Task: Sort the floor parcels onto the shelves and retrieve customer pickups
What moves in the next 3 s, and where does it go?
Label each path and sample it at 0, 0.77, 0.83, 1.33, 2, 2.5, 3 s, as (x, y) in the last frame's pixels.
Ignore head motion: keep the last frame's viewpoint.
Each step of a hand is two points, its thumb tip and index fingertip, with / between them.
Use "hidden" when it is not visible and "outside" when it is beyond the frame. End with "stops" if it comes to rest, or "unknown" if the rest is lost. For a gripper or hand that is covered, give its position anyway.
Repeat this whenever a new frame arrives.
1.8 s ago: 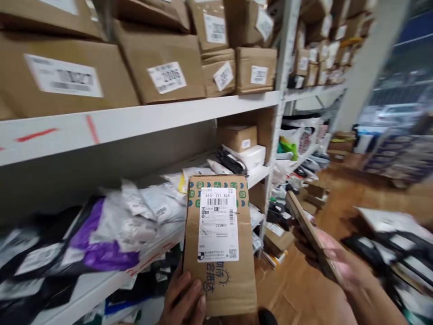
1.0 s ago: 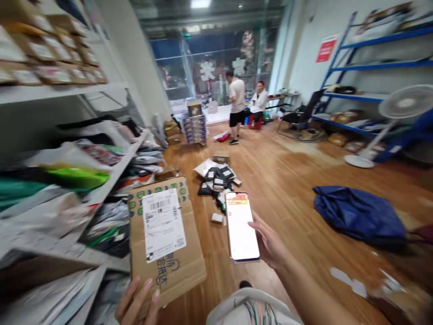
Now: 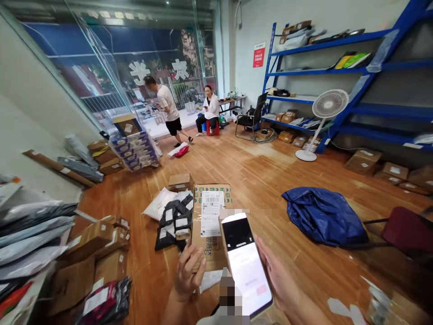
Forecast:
flat cardboard box with green print: (211, 226) (225, 140) (227, 136) (222, 135) (204, 119) (195, 107) (181, 105)
smartphone: (246, 264) (237, 143) (239, 138) (233, 127) (215, 118) (209, 110) (192, 106)
left hand: (201, 259)/(205, 266) (221, 160)/(224, 154) (223, 155)/(226, 149) (222, 144)/(224, 140) (202, 124)/(204, 121) (195, 110)/(196, 108) (180, 108)/(182, 107)
right hand: (259, 238)/(244, 234) (242, 135)/(235, 137) (243, 130)/(237, 132) (233, 121)/(231, 124) (217, 114)/(214, 116) (211, 107)/(207, 110) (193, 104)/(190, 106)

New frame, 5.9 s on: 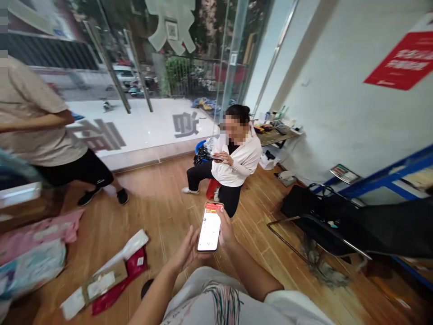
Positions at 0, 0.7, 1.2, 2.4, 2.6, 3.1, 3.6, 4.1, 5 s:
smartphone: (210, 227) outside hidden hidden hidden hidden hidden hidden hidden
left hand: (194, 226)/(211, 228) outside unknown
right hand: (218, 209)/(215, 209) outside unknown

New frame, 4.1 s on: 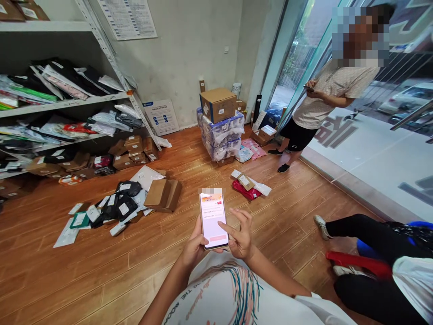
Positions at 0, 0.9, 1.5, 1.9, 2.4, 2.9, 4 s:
smartphone: (214, 218) (224, 230) (222, 229) (222, 228) (211, 219) (201, 217) (204, 211)
left hand: (209, 243)/(202, 208) (216, 255)/(210, 215) (214, 250)/(210, 214) (218, 243)/(214, 214) (211, 234)/(210, 211) (202, 231)/(194, 210) (203, 223)/(195, 208)
right hand: (232, 242)/(219, 223) (227, 238)/(221, 209) (236, 232)/(226, 214) (233, 221)/(223, 218) (220, 211)/(214, 214) (208, 208)/(203, 213) (209, 202)/(204, 207)

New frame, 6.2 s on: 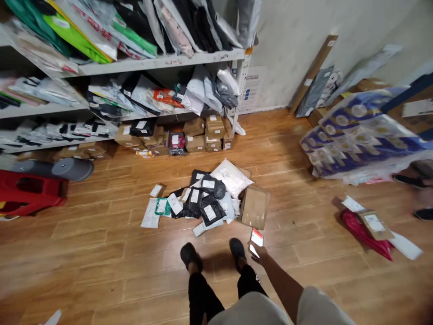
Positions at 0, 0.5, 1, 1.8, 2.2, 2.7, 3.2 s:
matte black mailer bag: (211, 211) (211, 211) (212, 211) (202, 221) (203, 223) (207, 227) (204, 223)
light grey mailer bag: (228, 208) (228, 208) (228, 208) (224, 221) (224, 223) (225, 217) (227, 218)
pale blue-white mailer bag: hidden (214, 224) (214, 224) (214, 224) (214, 224) (209, 214) (210, 210)

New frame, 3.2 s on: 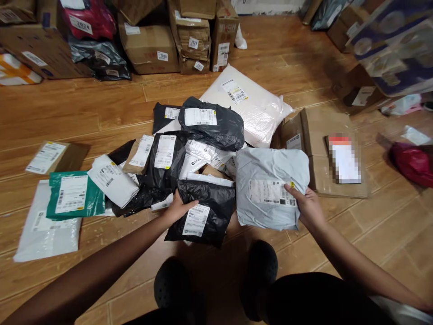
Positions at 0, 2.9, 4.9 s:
matte black mailer bag: (202, 214) (185, 229) hidden
light grey mailer bag: (271, 188) (195, 183) hidden
pale blue-white mailer bag: (210, 180) (187, 189) hidden
glossy black mailer bag: (132, 199) (132, 199) (186, 200)
left hand: (196, 199)/(186, 186) (172, 214)/(173, 213) unknown

